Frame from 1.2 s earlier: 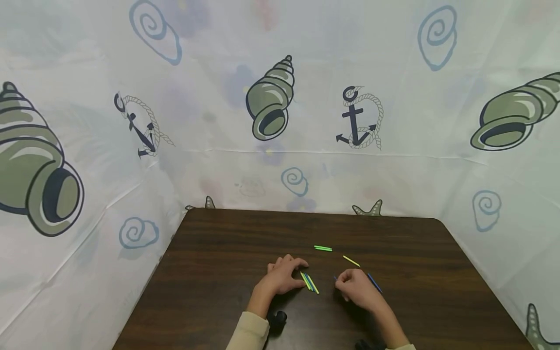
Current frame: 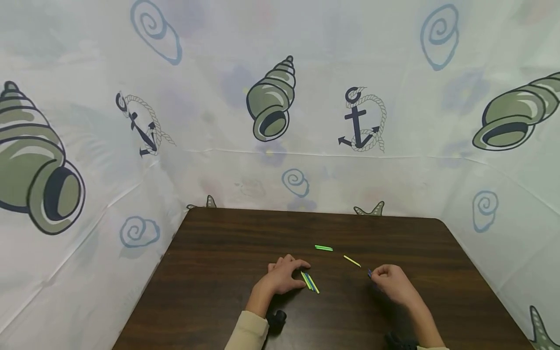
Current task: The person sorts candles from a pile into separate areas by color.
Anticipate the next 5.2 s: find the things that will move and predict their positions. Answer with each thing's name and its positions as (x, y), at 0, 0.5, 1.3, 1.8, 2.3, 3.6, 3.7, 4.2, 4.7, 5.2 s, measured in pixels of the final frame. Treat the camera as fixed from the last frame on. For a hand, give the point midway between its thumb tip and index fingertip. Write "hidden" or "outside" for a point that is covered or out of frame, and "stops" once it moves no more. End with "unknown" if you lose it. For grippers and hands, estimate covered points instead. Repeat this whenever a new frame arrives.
right hand: (364, 277) (372, 279) (370, 280) (368, 280) (368, 276) (313, 284) (312, 284) (308, 288) stops

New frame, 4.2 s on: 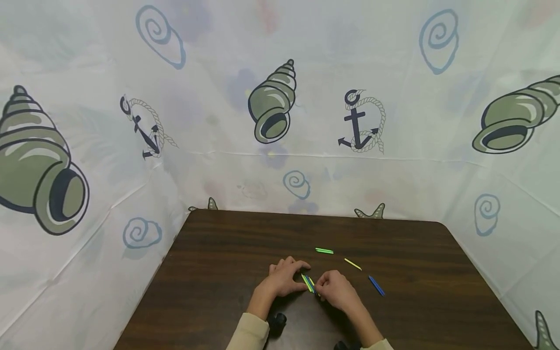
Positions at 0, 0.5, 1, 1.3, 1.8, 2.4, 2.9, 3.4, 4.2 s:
yellow candle: (315, 285) (314, 284) (314, 284) (315, 284) (317, 283) (328, 275) (349, 264) (354, 261) (352, 260)
right hand: (310, 289) (309, 292) (311, 292) (312, 291) (313, 291) (324, 282) (346, 273) (352, 264) (349, 262)

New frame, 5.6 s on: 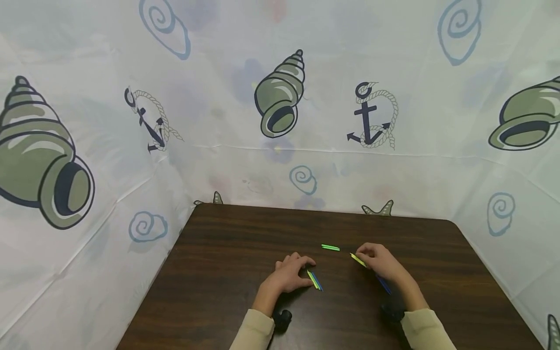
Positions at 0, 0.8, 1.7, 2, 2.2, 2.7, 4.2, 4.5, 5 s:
blue candle: (318, 281) (318, 281) (316, 278) (316, 279) (316, 279) (317, 278) (374, 272) (388, 273) (388, 281)
right hand: (348, 255) (319, 277) (310, 282) (310, 282) (310, 282) (310, 282) (366, 275) (380, 275) (382, 284)

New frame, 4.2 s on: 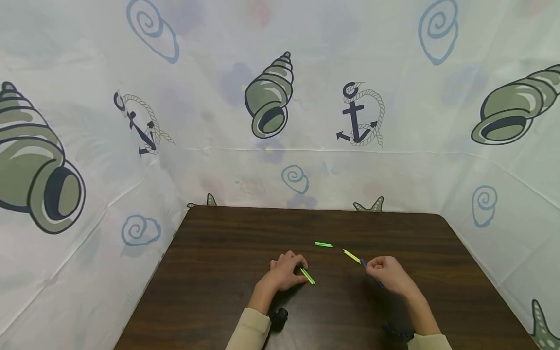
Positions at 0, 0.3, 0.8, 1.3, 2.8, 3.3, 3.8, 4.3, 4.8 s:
blue candle: (366, 266) (380, 267) (380, 275) (379, 276) hidden (380, 277) stops
right hand: (359, 270) (373, 270) (374, 278) (375, 277) (333, 263) (309, 275) (306, 280) stops

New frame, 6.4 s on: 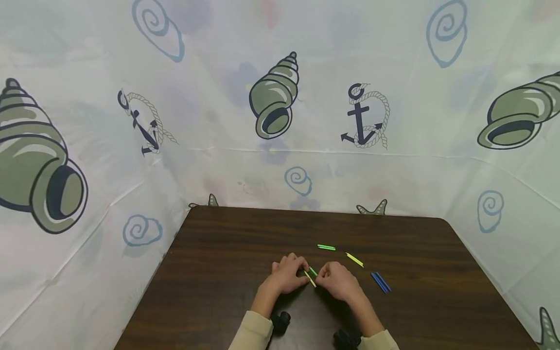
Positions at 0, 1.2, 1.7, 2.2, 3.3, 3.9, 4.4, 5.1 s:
green candle: (315, 273) (326, 257) (329, 250) (326, 244) stops
right hand: (311, 281) (323, 263) (326, 255) (326, 250) (325, 244) (322, 245) (320, 248) (318, 248)

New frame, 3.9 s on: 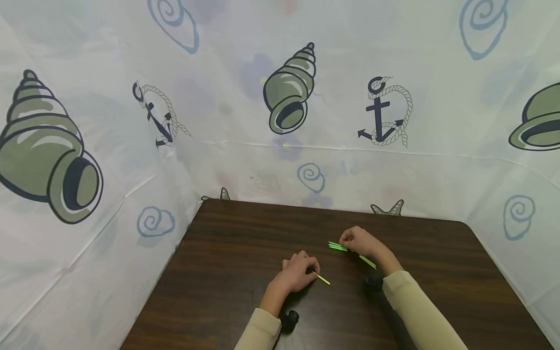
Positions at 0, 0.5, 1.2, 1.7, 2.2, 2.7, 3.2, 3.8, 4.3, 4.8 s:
yellow candle: (322, 278) (322, 278) (322, 278) (323, 278) (320, 277) (321, 277) (322, 275) (339, 257) (355, 249) (369, 254)
right hand: (334, 244) (331, 247) (329, 247) (317, 272) (315, 277) (316, 279) (319, 277) (335, 260) (350, 252) (364, 255)

